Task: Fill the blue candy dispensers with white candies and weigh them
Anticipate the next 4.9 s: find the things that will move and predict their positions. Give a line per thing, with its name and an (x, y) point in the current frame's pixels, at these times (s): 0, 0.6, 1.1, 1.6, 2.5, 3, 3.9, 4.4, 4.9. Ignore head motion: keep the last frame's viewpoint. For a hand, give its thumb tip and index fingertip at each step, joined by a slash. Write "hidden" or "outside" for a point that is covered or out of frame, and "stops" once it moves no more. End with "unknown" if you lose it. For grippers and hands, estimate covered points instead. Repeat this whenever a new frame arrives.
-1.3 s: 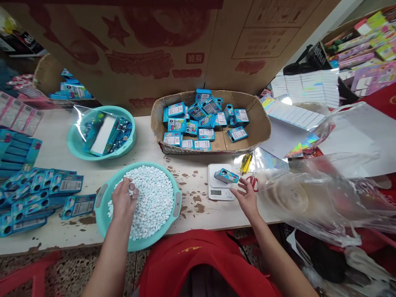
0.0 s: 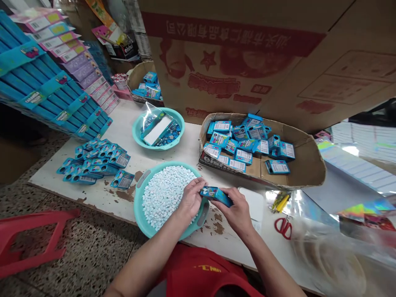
blue candy dispenser: (215, 195) (225, 194) (258, 203) (257, 204) (257, 204) (257, 204) (210, 190) (182, 173) (140, 164)
left hand: (205, 182)/(203, 179) (198, 182)/(197, 178) (185, 180)/(184, 176) (185, 177)/(182, 174) (191, 175)/(188, 172) (185, 175)/(182, 173) (185, 177)/(194, 178) (181, 179)/(182, 166) (137, 166)/(137, 163)
right hand: (213, 199)/(217, 190) (228, 200)/(232, 193) (261, 208)/(266, 204) (267, 234)/(266, 231) (248, 238)/(247, 236) (249, 233)/(250, 234) (211, 196)/(215, 188) (205, 168)/(208, 156) (212, 148)/(221, 149)

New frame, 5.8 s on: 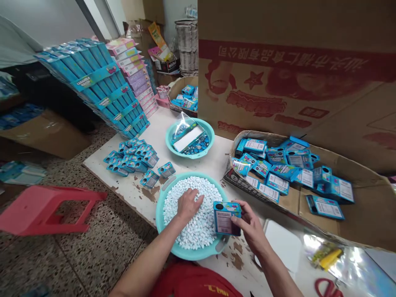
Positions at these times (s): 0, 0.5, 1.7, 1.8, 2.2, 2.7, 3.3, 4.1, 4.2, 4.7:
blue candy dispenser: (227, 217) (213, 216) (212, 211) (212, 211) (213, 210) (226, 212) (219, 213) (209, 213) stops
left hand: (201, 194)/(199, 195) (193, 188)/(192, 191) (200, 182)/(201, 185) (200, 181)/(202, 184) (203, 185)/(209, 186) (209, 192)/(208, 187) (195, 186)/(193, 191) (196, 181)/(196, 188) (196, 180)/(198, 189) (196, 178)/(200, 185)
right hand: (232, 215)/(233, 203) (214, 222)/(212, 211) (212, 217)/(213, 205) (212, 218)/(213, 205) (213, 214)/(214, 202) (231, 223)/(233, 212) (224, 222)/(225, 211) (211, 220)/(211, 207) (212, 219)/(211, 207) (213, 218)/(213, 206)

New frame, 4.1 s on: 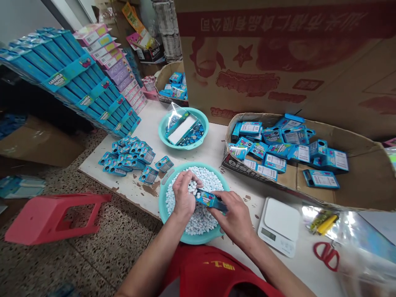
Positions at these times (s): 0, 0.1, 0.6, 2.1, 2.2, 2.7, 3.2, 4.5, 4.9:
blue candy dispenser: (210, 200) (209, 198) (211, 198) (229, 198) (224, 199) (208, 199) (211, 199) (292, 217) (292, 217)
left hand: (192, 170)/(193, 177) (192, 169)/(196, 178) (191, 168)/(197, 174) (202, 180)/(199, 186) (194, 175)/(191, 181) (192, 173)/(190, 181) (196, 169)/(193, 181) (210, 190)/(202, 179) (204, 185)/(202, 182)
right hand: (211, 206)/(210, 194) (212, 205)/(211, 193) (213, 203)/(212, 192) (234, 206)/(235, 196) (231, 207)/(232, 197) (211, 205)/(210, 194) (214, 206)/(213, 194) (302, 220)/(323, 215) (239, 156)/(236, 145)

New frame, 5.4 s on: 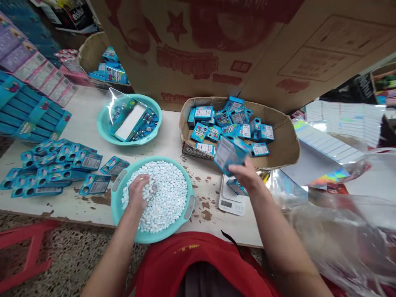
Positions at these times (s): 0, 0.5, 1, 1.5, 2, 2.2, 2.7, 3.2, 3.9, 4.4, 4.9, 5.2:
blue candy dispenser: (231, 155) (184, 193) (166, 193) (168, 189) (165, 190) (165, 191) (166, 191) (178, 191) (175, 192) (164, 196) (163, 192) (163, 190)
left hand: (150, 176)/(150, 177) (142, 175)/(143, 179) (142, 172)/(142, 175) (142, 168)/(145, 176) (133, 166)/(144, 173) (135, 167)/(143, 170) (119, 173)/(136, 171) (157, 173)/(159, 170) (147, 175)/(150, 181) (136, 176)/(138, 182) (133, 170)/(138, 181) (128, 169)/(137, 179)
right hand: (225, 161)/(218, 146) (177, 200)/(181, 191) (163, 199)/(160, 189) (160, 198)/(163, 185) (160, 198)/(161, 186) (160, 198)/(160, 186) (158, 199)/(159, 186) (173, 200)/(176, 185) (171, 198)/(173, 188) (159, 202)/(158, 193) (160, 199)/(159, 189) (159, 198)/(158, 189)

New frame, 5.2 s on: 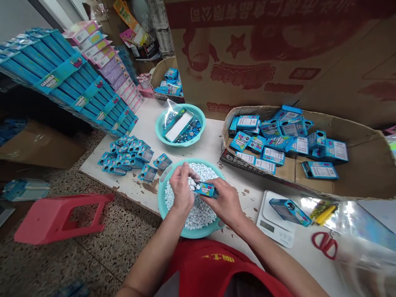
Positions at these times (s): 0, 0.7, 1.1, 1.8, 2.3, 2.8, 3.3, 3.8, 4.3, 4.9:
blue candy dispenser: (290, 211) (290, 211) (290, 211) (290, 211) (290, 211) (290, 211) (290, 211) (290, 211) (290, 211) (271, 189)
blue candy dispenser: (205, 190) (203, 194) (202, 192) (237, 225) (260, 234) (305, 254) (317, 264) (325, 271) (320, 269) (302, 232)
left hand: (186, 163)/(189, 174) (185, 166)/(193, 174) (185, 165)/(194, 179) (201, 184)/(201, 185) (188, 174)/(188, 173) (291, 198)/(284, 201) (300, 209)/(295, 202) (227, 164)/(231, 167) (278, 197)/(263, 200) (264, 190)/(261, 189)
right hand: (203, 195)/(204, 187) (201, 196)/(201, 188) (199, 196)/(200, 187) (236, 230)/(242, 220) (264, 241)/(269, 232) (316, 258)/(318, 253) (330, 269)/(333, 265) (337, 273)/(342, 271) (331, 274)/(335, 271) (312, 234)/(312, 232)

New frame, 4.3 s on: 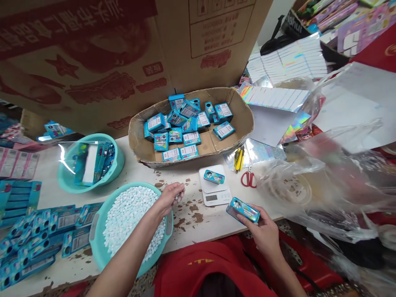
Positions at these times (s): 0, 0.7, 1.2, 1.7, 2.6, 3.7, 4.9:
blue candy dispenser: (214, 177) (191, 175) (145, 186) (103, 197) stops
blue candy dispenser: (244, 210) (228, 190) (217, 181) stops
left hand: (187, 183)/(184, 191) (181, 182)/(182, 181) unknown
right hand: (240, 214)/(246, 207) (223, 192)/(230, 187) (230, 191)/(237, 181) (235, 197)/(235, 194) (248, 201)/(247, 200) (245, 202)/(245, 201) (212, 189)/(226, 174)

